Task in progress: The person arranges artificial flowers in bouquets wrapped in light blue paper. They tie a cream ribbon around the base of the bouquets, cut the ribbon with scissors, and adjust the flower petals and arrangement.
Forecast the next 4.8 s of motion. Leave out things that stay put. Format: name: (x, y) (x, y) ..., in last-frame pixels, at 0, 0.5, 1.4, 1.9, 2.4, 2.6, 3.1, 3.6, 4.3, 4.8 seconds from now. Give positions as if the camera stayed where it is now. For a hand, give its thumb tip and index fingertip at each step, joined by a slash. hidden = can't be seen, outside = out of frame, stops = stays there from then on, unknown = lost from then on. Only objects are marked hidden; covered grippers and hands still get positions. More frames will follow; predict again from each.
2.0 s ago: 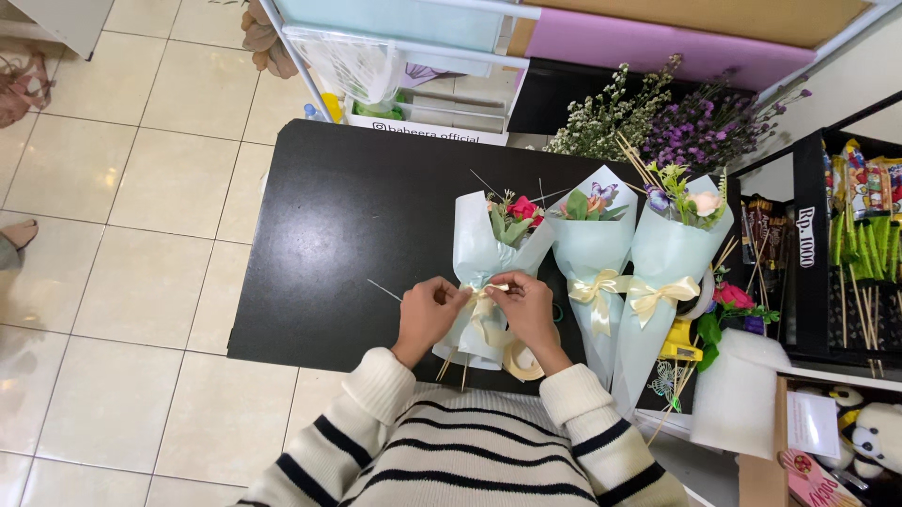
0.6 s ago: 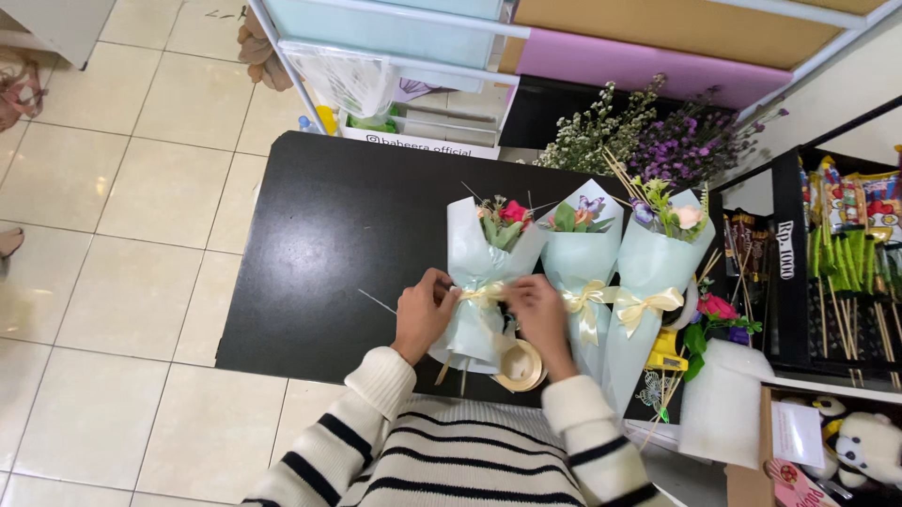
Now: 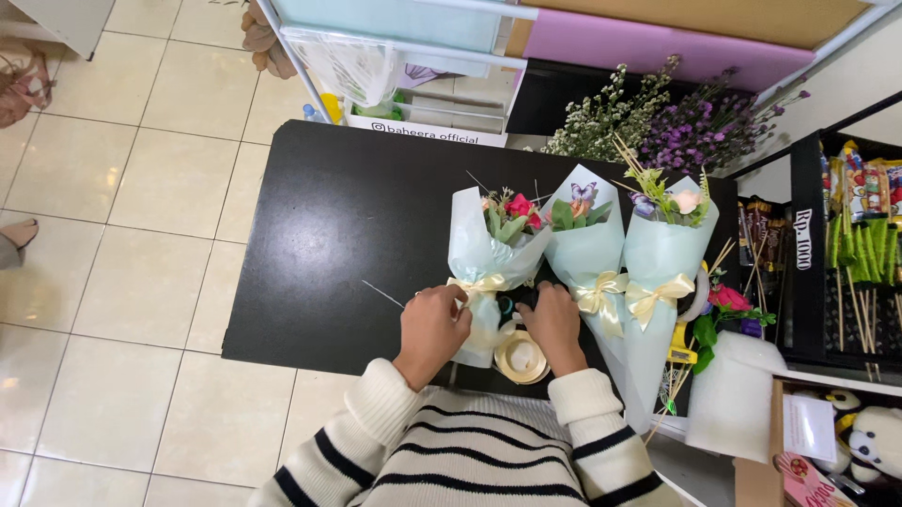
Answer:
black-handled scissors: (537, 297) (538, 287) (500, 293) (495, 295) (501, 292) (478, 295) (501, 300) (513, 306) (501, 309) (504, 306)
left hand: (460, 313)/(463, 305) (447, 320)/(454, 312) (463, 332)/(466, 329) (449, 308)/(444, 297) (469, 314)/(462, 303) (469, 314)/(460, 305) (470, 313)/(459, 305) (481, 323)/(467, 314) (476, 323)/(469, 314) (481, 314)/(470, 307)
right hand: (522, 305)/(541, 292) (521, 301)/(548, 291) (469, 306)/(483, 306) (473, 321)/(481, 311) (491, 321)/(498, 305) (470, 325)/(485, 304) (484, 323)/(490, 310) (491, 323)/(502, 310) (471, 333)/(486, 318) (486, 327)/(493, 312)

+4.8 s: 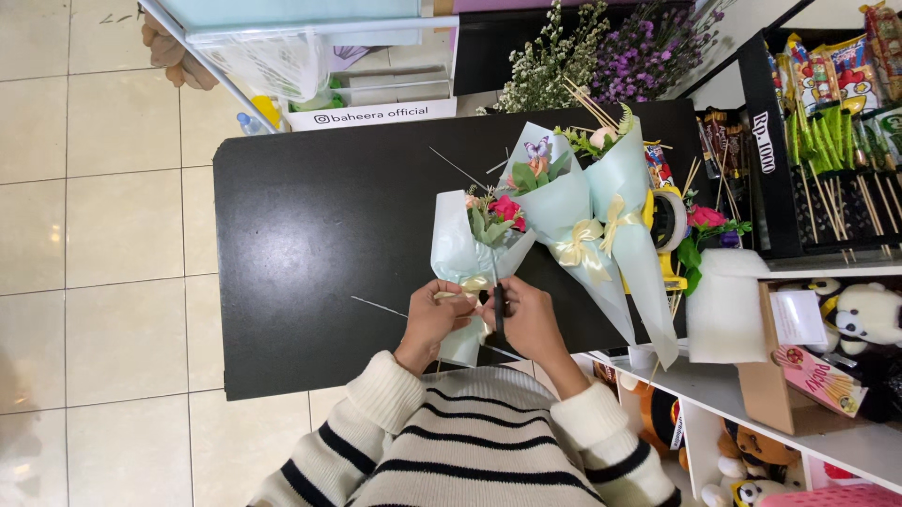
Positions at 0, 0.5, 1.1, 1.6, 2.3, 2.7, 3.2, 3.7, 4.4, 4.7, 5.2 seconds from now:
blue-wrapped bouquet with hot pink and peach roses: (472, 262) (476, 260) (475, 262) (475, 263) (473, 263) (472, 265) (473, 260) (468, 264) (428, 245) (426, 247) (440, 247)
black-handled scissors: (498, 286) (505, 368) (491, 332) (490, 333) (489, 323) (523, 338) (546, 308) (554, 314) (482, 267) stops
left hand: (477, 299)/(464, 293) (477, 286)/(455, 293) (474, 304)/(460, 302) (473, 302)/(461, 305) (476, 304)/(463, 304) (465, 320)/(462, 312) (466, 287)/(440, 275) (456, 289)/(442, 290) (436, 272)/(426, 263) (433, 275)/(425, 262) (443, 269)/(436, 258)
right hand: (484, 311)/(488, 295) (495, 406)/(514, 394) (477, 360)/(492, 348) (479, 362)/(497, 351) (477, 362)/(496, 350) (507, 379)/(519, 348) (544, 342)/(562, 311) (563, 345)/(563, 317) (484, 288)/(481, 247) (483, 259)/(481, 254) (473, 277)/(466, 281)

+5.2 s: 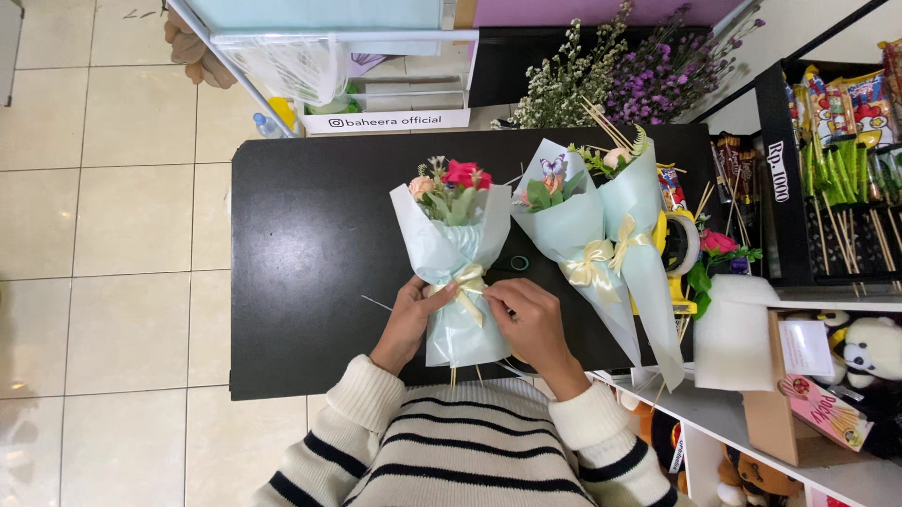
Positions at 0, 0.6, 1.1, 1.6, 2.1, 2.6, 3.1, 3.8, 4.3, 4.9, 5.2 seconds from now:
blue-wrapped bouquet with hot pink and peach roses: (455, 259) (486, 273) (478, 293) (472, 294) (494, 294) (506, 301) (507, 300) (512, 305) (519, 309) (512, 298) (495, 297)
left hand: (458, 281)/(451, 269) (475, 311)/(465, 276) (475, 309)/(461, 253) (443, 260)/(467, 257) (482, 310)/(478, 292) (489, 321)/(481, 316) (508, 325)/(502, 289) (502, 331)/(498, 292) (514, 355)/(523, 282) (517, 344)/(511, 276) (514, 335)/(505, 271)
right hand: (488, 291)/(481, 295) (532, 320)/(529, 322) (527, 334)/(528, 317) (526, 346)/(524, 343) (532, 371)/(529, 349) (549, 342)/(547, 330) (524, 335)/(533, 309) (570, 352)/(568, 337) (643, 330)/(633, 321) (588, 311)/(574, 291) (556, 345)/(555, 312)

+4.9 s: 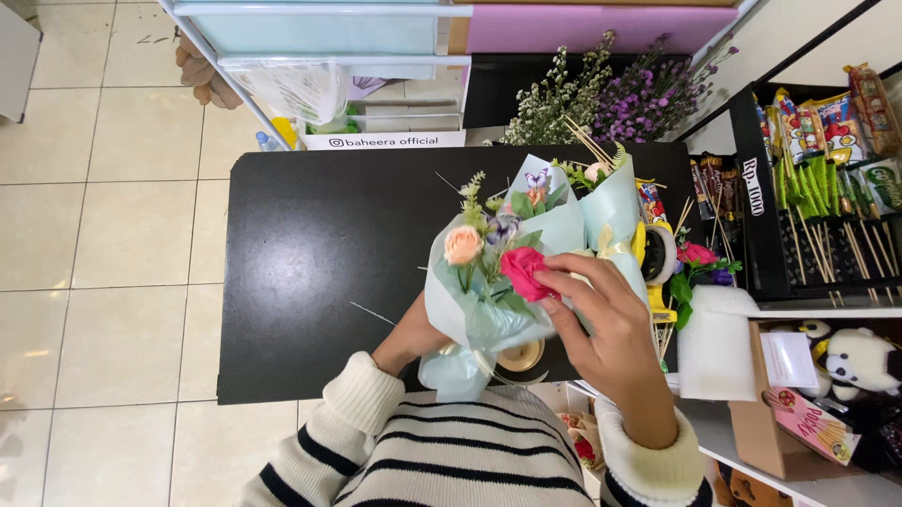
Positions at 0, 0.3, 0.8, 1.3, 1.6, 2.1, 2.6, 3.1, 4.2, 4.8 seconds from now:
blue-wrapped bouquet with hot pink and peach roses: (489, 296) (473, 294) (464, 282) (470, 281) (489, 291) (489, 297) stops
left hand: (492, 339)/(490, 276) (489, 329)/(483, 272) (481, 321)/(473, 272) (460, 307)/(457, 271) (463, 317)/(462, 303) (474, 319)/(474, 298) (478, 321)/(469, 311) (475, 318)/(473, 295) (475, 317)/(470, 305) (471, 328)/(461, 273)
right hand: (550, 298)/(538, 280) (520, 328)/(520, 299) (551, 268)/(549, 255) (510, 304)/(508, 293) (508, 321)/(493, 318) (536, 328)/(529, 323) (482, 349)/(495, 312) (512, 334)/(499, 316) (517, 321)/(501, 299) (540, 333)/(542, 328)

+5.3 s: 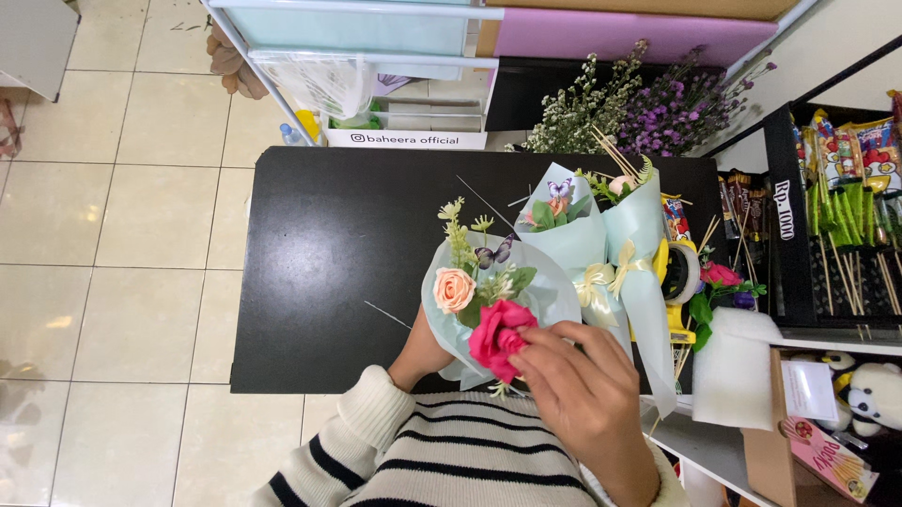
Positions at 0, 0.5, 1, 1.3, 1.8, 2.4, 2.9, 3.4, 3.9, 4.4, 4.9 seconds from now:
blue-wrapped bouquet with hot pink and peach roses: (495, 303) (500, 309) (506, 308) (514, 314) (512, 328) (518, 320) (528, 307) stops
left hand: (488, 328)/(469, 273) (489, 364)/(491, 276) (478, 306)/(472, 280) (483, 313)/(489, 297) (488, 328)/(485, 305) (487, 333)/(496, 313) (492, 327)/(498, 306) (491, 316)/(489, 313) (483, 315)/(482, 318) (478, 308)/(480, 305) (509, 329)/(496, 314)
right hand: (516, 355)/(521, 348) (544, 333)/(548, 328) (551, 346)/(537, 347) (537, 361)/(546, 360) (533, 362)/(547, 365) (559, 357)/(508, 342) (562, 349)/(518, 331) (564, 350)/(521, 332) (561, 356)/(519, 331) (568, 356)/(529, 327) (567, 358)/(514, 334)

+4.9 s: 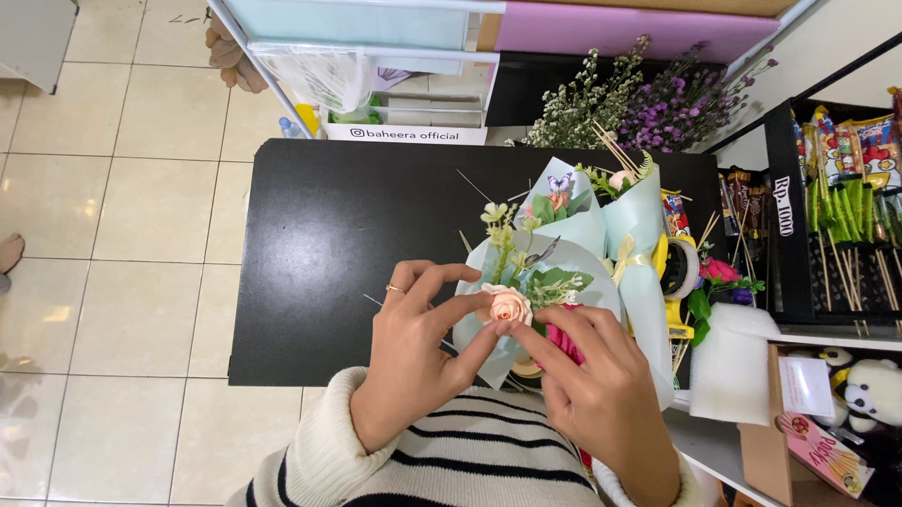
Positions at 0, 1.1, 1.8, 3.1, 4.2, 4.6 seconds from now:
left hand: (509, 320)/(496, 305) (476, 298)/(468, 302) (500, 327)/(493, 324) (488, 313)/(481, 316) (494, 309)/(488, 308) (492, 317)/(486, 321)
right hand: (566, 350)/(514, 325) (560, 358)/(529, 329) (568, 365)/(532, 309) (565, 363)/(537, 315) (559, 367)/(531, 324) (553, 366)/(528, 308)

